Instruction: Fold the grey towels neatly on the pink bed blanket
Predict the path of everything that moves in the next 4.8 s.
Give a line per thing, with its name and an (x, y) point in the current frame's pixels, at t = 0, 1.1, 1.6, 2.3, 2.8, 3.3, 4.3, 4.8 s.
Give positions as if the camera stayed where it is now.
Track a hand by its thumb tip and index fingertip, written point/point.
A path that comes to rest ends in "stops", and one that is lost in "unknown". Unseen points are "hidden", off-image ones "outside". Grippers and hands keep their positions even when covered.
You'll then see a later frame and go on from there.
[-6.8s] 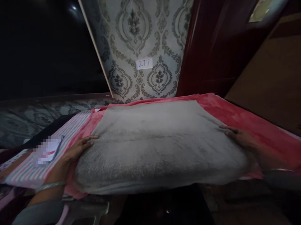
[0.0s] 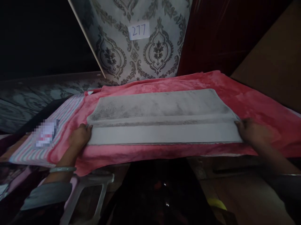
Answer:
grey towel: (162, 119) (163, 119) (162, 120) (160, 119) (159, 121) (150, 117) (152, 115) (152, 115)
left hand: (91, 126)/(85, 130) (120, 126)/(122, 117) (96, 112)/(96, 111) (101, 101)/(104, 98) (114, 101)/(114, 100) (108, 104)/(112, 104) (119, 112)/(117, 106) (117, 108)/(116, 103)
right hand: (237, 121)/(239, 123) (167, 131)/(163, 122) (150, 131)/(145, 122) (121, 146)/(112, 137) (121, 146)/(111, 135) (122, 145)/(112, 137) (137, 108)/(135, 103) (165, 106)/(164, 100)

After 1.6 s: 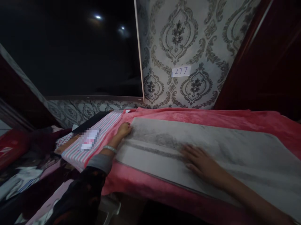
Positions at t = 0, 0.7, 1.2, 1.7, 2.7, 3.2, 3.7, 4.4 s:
grey towel: (200, 155) (196, 153) (195, 155) (188, 148) (194, 148) (194, 148) (194, 148) (214, 148)
left hand: (131, 128)/(131, 126) (136, 118)/(138, 116) (146, 120)/(147, 119) (144, 123)/(146, 123) (150, 132)/(149, 126) (150, 129)/(149, 123) (204, 144)/(206, 135) (208, 143)/(209, 134)
right hand: (185, 165)/(179, 152) (152, 173)/(143, 158) (151, 173)/(143, 156) (152, 172)/(144, 158) (169, 133)/(167, 127) (203, 139)/(201, 130) (237, 147)/(232, 137) outside/(296, 151)

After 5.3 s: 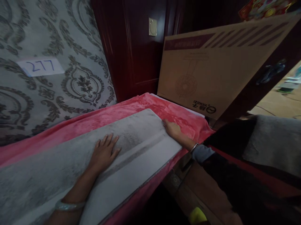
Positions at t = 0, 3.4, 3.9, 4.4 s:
grey towel: (101, 166) (102, 188) (105, 173) (105, 173)
left hand: (119, 148)/(118, 138) outside (2, 205)/outside (24, 172)/(17, 170)

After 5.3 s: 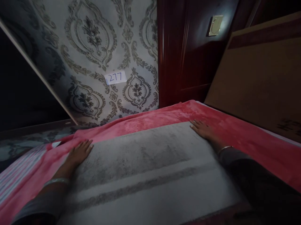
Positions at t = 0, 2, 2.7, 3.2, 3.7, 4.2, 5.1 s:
grey towel: (150, 172) (191, 170) (180, 168) stops
left hand: (91, 146)/(91, 140) (159, 160)/(158, 145) (116, 161)/(116, 151) (120, 161)/(117, 147) (123, 162)/(119, 148) unknown
right hand: (191, 125)/(191, 120) (168, 159)/(163, 153) (164, 165)/(156, 154) (165, 161)/(157, 149) (166, 173)/(163, 154) (159, 170)/(155, 157) (148, 138)/(150, 131)

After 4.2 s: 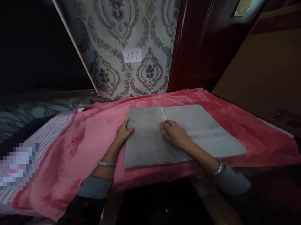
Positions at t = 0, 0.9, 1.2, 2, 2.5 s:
right hand: (162, 133)/(159, 125) (154, 114)/(156, 109) (150, 116)/(151, 110) (151, 117)/(153, 111) (160, 129)/(158, 121)

